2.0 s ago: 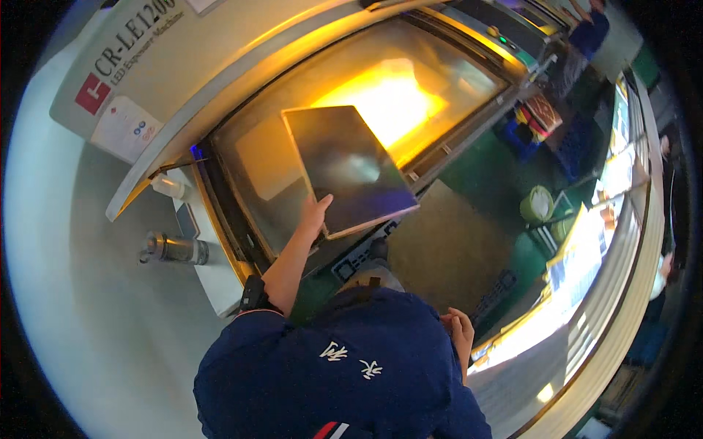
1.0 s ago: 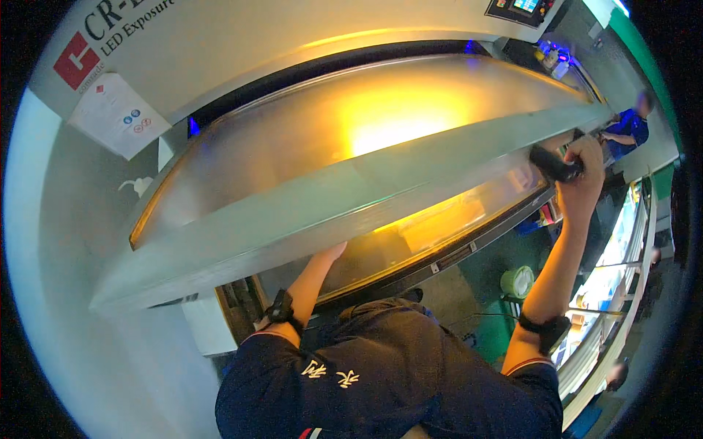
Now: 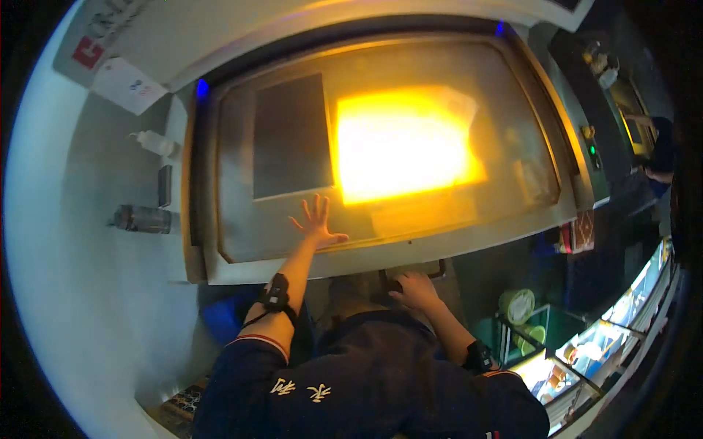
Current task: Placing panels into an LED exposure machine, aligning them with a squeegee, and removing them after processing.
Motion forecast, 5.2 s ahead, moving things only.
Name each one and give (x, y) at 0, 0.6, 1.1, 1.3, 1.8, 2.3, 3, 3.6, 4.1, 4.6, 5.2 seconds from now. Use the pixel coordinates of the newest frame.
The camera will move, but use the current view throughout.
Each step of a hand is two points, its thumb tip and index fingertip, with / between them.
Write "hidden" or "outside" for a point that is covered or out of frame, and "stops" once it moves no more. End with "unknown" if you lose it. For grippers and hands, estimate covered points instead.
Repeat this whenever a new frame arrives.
yellow squeegee: (423, 214) (423, 214) (417, 229) (464, 287) (531, 266) (317, 246) (287, 80) (300, 223) (321, 216) (310, 74) (324, 141)
right hand: (391, 293)/(397, 284) (451, 245)/(452, 238) (462, 262)/(460, 254) (462, 318)/(462, 315) (524, 301)/(527, 293) (374, 242)/(359, 229) (330, 76)/(312, 64) (367, 228)/(348, 211) (378, 221)/(366, 204) (357, 70)/(339, 63) (373, 151)/(357, 137)

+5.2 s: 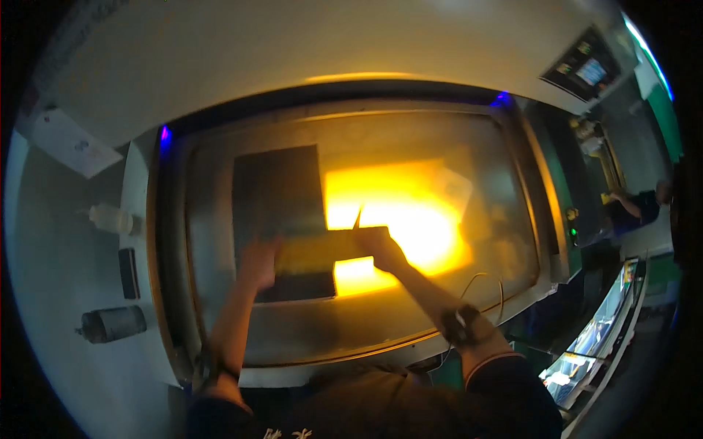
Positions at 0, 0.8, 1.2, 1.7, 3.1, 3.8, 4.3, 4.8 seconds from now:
yellow squeegee: (324, 248) (406, 323) (411, 326) (411, 331) (368, 322) (413, 302) (406, 302) (406, 304)
transparent framed machine lid with black handle: hidden hidden hidden hidden hidden (385, 199) (385, 199) (336, 222)
left hand: (275, 270)/(281, 238) (361, 360)/(371, 333) (369, 362)/(380, 333) (364, 363)/(371, 337) (321, 342)/(332, 317) (358, 381)/(333, 367) (326, 387)/(323, 385) (288, 388)/(287, 380)
right hand: (371, 250)/(355, 234) (490, 277)/(491, 264) (553, 250)/(571, 238) (498, 277)/(510, 258) (404, 326)/(392, 307) (444, 293)/(434, 289) (414, 295)/(411, 276) (387, 333)/(405, 328)

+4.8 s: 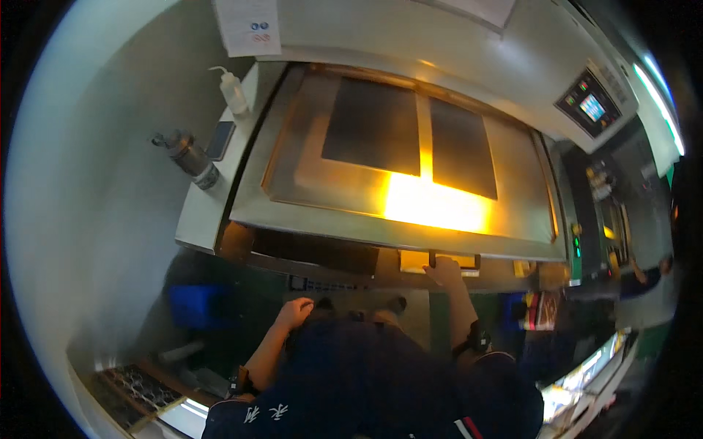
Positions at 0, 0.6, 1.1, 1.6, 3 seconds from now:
transparent framed machine lid with black handle: (412, 159) (429, 182) (532, 154) (592, 185) (592, 185)
dark rectangular panel: (373, 126) (373, 126) (373, 126) (350, 172) (483, 231)
dark rectangular panel: (461, 149) (465, 180) (468, 208) (479, 219) outside
left hand: (313, 305)/(312, 302) (333, 263)/(336, 193) (345, 156)/(344, 96) (322, 202)/(281, 184) (408, 217)/(405, 211)
right hand: (424, 269)/(438, 271) (508, 278)/(530, 264) (479, 236)/(492, 222) (488, 227)/(509, 222) (480, 436)/(473, 432)

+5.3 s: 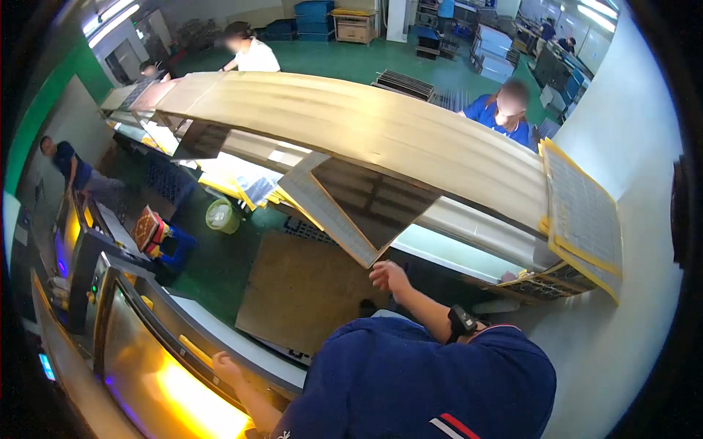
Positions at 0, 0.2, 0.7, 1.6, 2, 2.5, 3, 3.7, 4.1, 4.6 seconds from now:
large gray patterned panel: hidden hidden hidden (481, 102) (481, 102) (385, 141) (289, 215) outside outside outside
left hand: (225, 358)/(226, 353) (227, 374)/(229, 373) (237, 376)/(240, 376) (239, 382)/(241, 379) (239, 376)/(241, 375) (269, 340)/(270, 336) (223, 273)/(244, 270) outside outside outside
right hand: (384, 263)/(374, 268) (361, 317)/(352, 321) (324, 348)/(327, 351) (325, 307)/(331, 305) (358, 237)/(359, 208) (335, 201)/(332, 197) (405, 233)/(392, 231) (279, 329)/(263, 318) (232, 373)/(221, 363) unknown

